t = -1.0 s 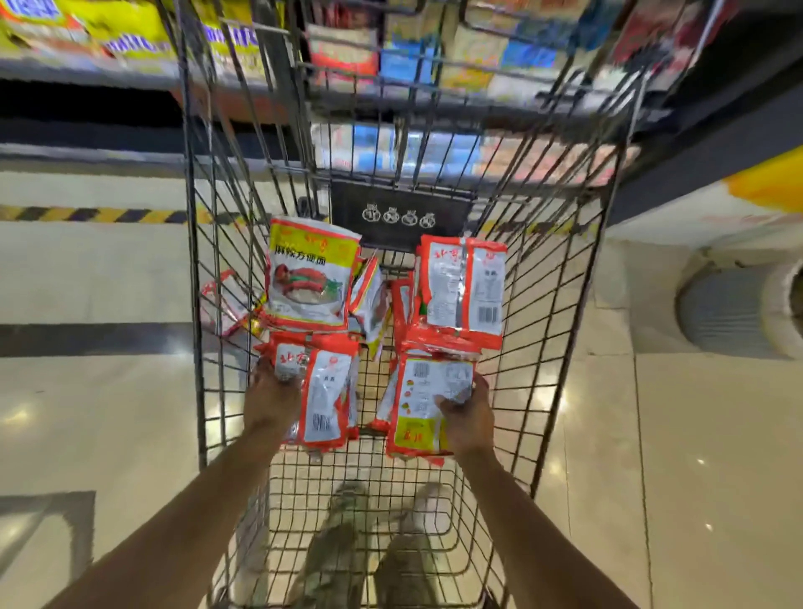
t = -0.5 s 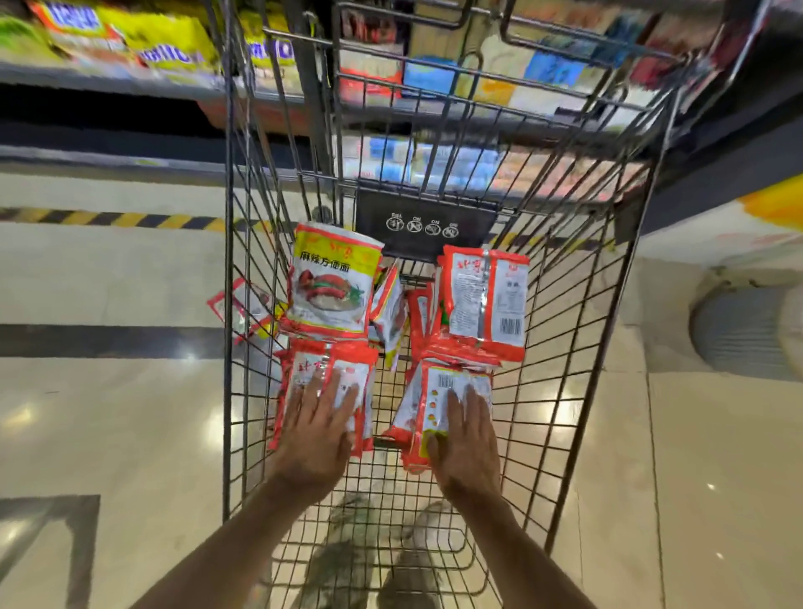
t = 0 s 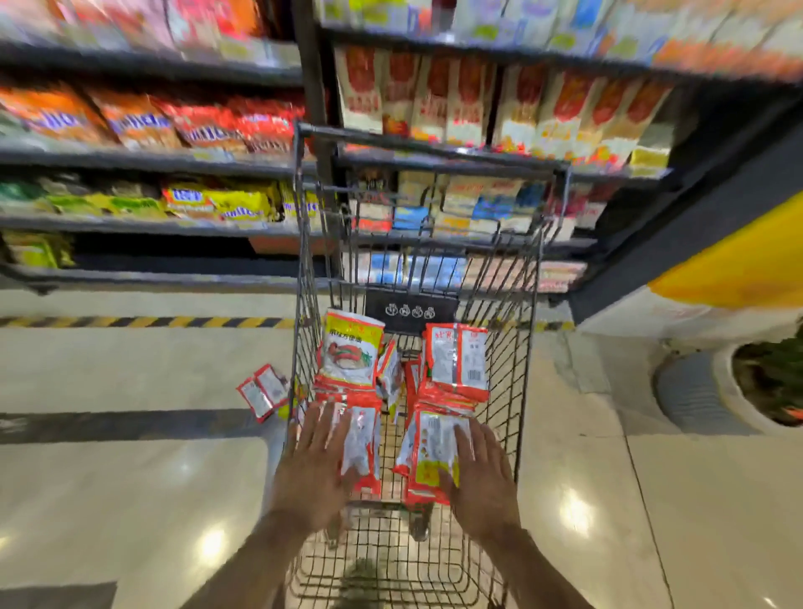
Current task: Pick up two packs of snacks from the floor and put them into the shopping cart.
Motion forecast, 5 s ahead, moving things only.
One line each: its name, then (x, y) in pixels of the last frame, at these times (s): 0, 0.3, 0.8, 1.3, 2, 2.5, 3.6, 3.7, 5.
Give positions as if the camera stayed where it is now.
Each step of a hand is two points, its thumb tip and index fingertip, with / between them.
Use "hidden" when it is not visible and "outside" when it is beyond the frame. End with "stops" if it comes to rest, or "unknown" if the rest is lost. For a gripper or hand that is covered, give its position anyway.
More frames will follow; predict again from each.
red and white snack pack: (263, 392) (263, 392) (263, 392) (263, 392) (263, 392) (263, 392) (266, 394) (263, 396) outside
yellow, white and red snack pack: (286, 404) (286, 404) (286, 404) (286, 404) (286, 404) (286, 404) (285, 417) (281, 420) (143, 328)
left hand: (358, 460)/(344, 408) (308, 529)/(275, 460) outside unknown
right hand: (439, 467)/(460, 430) (465, 540)/(484, 470) outside outside outside (167, 350)/(201, 314) (269, 390)/(285, 384) (264, 393)/(276, 394) (138, 299)/(144, 300)

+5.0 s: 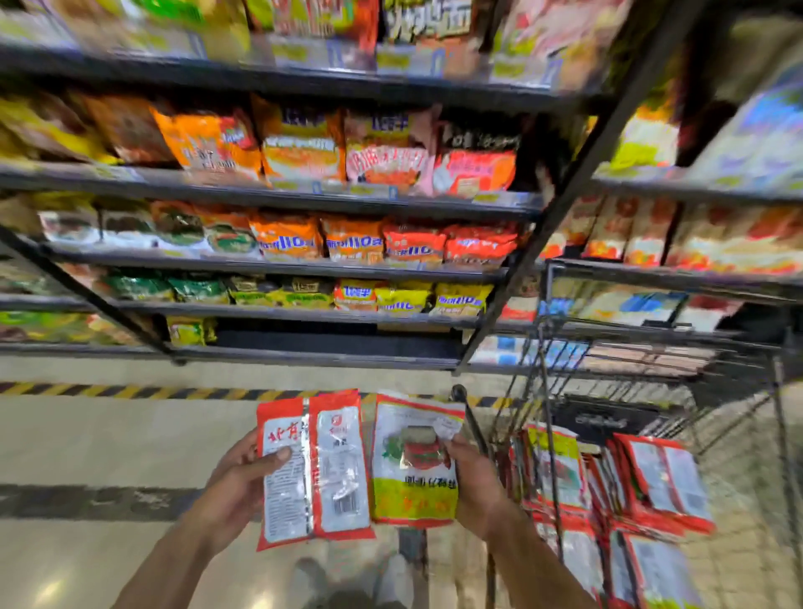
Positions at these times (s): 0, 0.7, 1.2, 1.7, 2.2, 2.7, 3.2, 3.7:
red and white snack pack: (312, 468) outside outside outside outside (627, 590) (579, 569) (576, 559)
yellow, white and red snack pack: (415, 458) outside outside outside outside (727, 605) (665, 587) (651, 583)
left hand: (303, 467)/(301, 436) outside outside outside outside (628, 578)/(609, 553) (575, 560)/(565, 540) (573, 538)/(549, 514)
right hand: (439, 440)/(424, 434) outside outside outside outside (780, 594)/(762, 583) (702, 582)/(697, 572) (693, 578)/(691, 575)

